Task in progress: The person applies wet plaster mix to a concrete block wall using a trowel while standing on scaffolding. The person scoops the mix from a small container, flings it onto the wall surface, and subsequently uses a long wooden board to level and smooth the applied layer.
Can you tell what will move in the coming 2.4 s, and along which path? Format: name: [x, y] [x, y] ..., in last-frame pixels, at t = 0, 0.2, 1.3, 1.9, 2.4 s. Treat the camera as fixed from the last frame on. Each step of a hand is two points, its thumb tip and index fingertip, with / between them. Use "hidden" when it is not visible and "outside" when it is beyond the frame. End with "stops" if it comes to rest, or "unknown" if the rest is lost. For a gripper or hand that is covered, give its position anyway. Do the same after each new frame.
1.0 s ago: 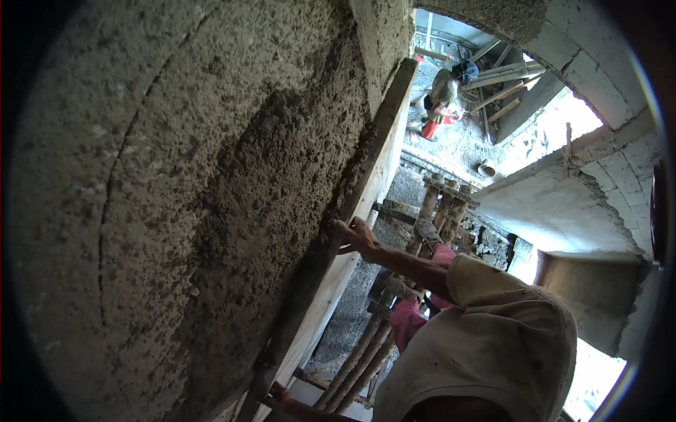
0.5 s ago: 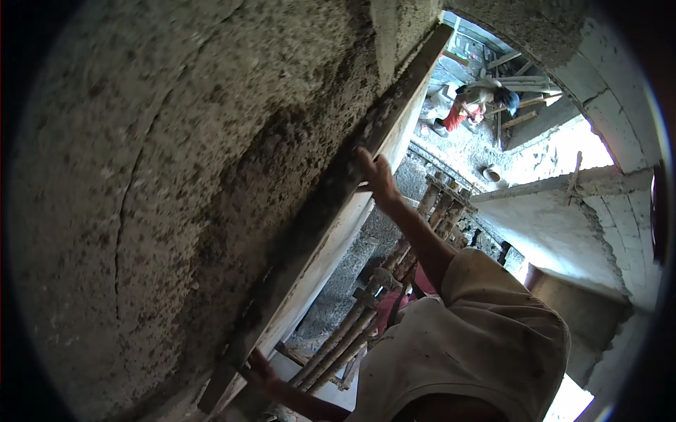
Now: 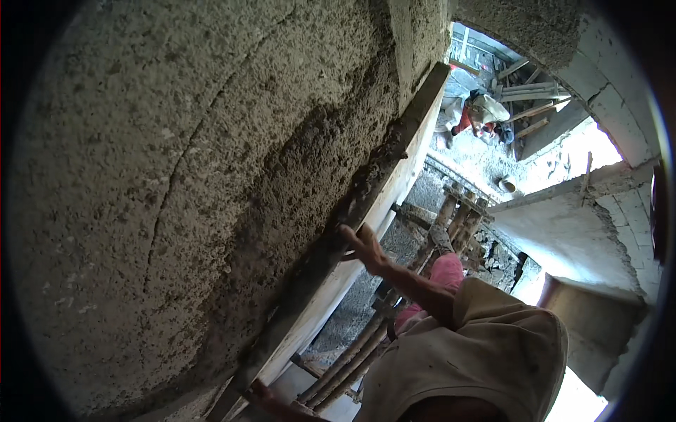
long wooden screed board: [330, 249] [330, 210] [363, 242] [359, 232] [335, 279]
left hand: [239, 385]/[241, 378] [222, 387]/[222, 378] [277, 353]/[279, 350] [266, 363]/[268, 357] [289, 340]/[288, 336]
right hand: [347, 225]/[345, 225] [357, 167]/[352, 168] [369, 227]/[368, 225] [368, 216]/[367, 213] [380, 212]/[376, 211]

